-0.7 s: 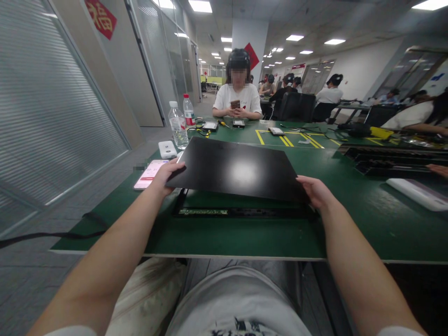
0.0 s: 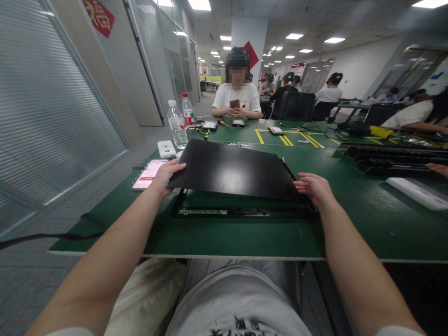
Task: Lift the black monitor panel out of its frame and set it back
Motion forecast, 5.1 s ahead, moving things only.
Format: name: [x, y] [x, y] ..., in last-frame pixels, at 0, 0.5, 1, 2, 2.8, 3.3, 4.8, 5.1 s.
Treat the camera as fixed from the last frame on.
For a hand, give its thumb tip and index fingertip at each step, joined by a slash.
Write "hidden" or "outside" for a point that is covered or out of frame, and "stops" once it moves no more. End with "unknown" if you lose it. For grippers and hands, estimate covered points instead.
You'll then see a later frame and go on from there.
black monitor panel: [236, 170] [237, 173] [238, 174] [239, 176] stops
left hand: [188, 166]/[189, 161] [194, 171]/[195, 165] [195, 172]/[195, 166] [198, 175]/[197, 170] stops

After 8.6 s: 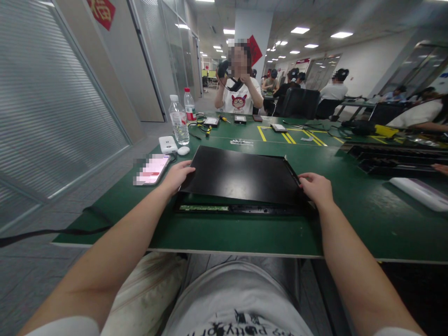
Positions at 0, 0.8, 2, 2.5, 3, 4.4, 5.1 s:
left hand: [196, 170]/[198, 163] [197, 171]/[195, 167] [200, 178]/[196, 177] [200, 176]/[195, 173] stops

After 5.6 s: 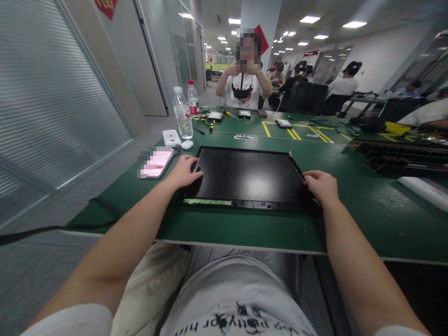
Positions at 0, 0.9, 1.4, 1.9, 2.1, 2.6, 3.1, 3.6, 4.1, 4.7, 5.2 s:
left hand: [203, 173]/[200, 164] [201, 198]/[210, 182] [202, 197]/[210, 184] [204, 182]/[206, 174] [197, 172]/[199, 167] [193, 172]/[199, 168] [193, 171]/[199, 167] [192, 171]/[198, 164] [194, 169]/[192, 166] [196, 163]/[198, 160] [198, 160]/[193, 155]

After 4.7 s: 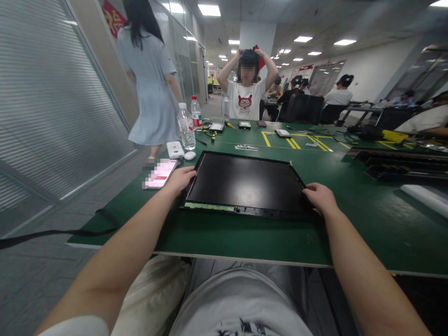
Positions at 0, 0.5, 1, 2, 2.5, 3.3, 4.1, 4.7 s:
black monitor panel: [246, 182] [246, 181] [247, 181] [246, 179] [248, 173] [257, 171] [335, 170] [342, 175]
left hand: [199, 173]/[200, 170] [201, 170]/[196, 165] [208, 180]/[201, 166] [206, 177]/[205, 165] [206, 172]/[203, 153] [198, 165]/[200, 156] [201, 167]/[198, 169] [200, 166]/[198, 170]
right hand: [304, 191]/[303, 189] [303, 191]/[303, 189] [303, 191]/[303, 189] [303, 191]/[302, 189] [304, 184]/[302, 187] [320, 178]/[319, 169] [353, 184]/[364, 187] [354, 187]/[368, 188]

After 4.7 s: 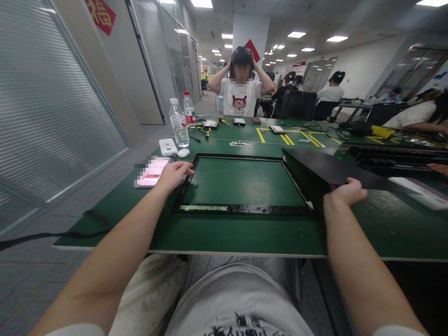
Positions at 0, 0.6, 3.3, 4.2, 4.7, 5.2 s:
black monitor panel: [333, 169] [323, 168] [320, 166] [319, 165] [315, 159] [255, 158]
left hand: [193, 163]/[192, 167] [194, 173]/[193, 168] unknown
right hand: [344, 181]/[357, 181] [333, 183]/[345, 184] [321, 180]/[330, 179] [323, 175]/[331, 177] [324, 173]/[332, 171] [310, 172]/[310, 164]

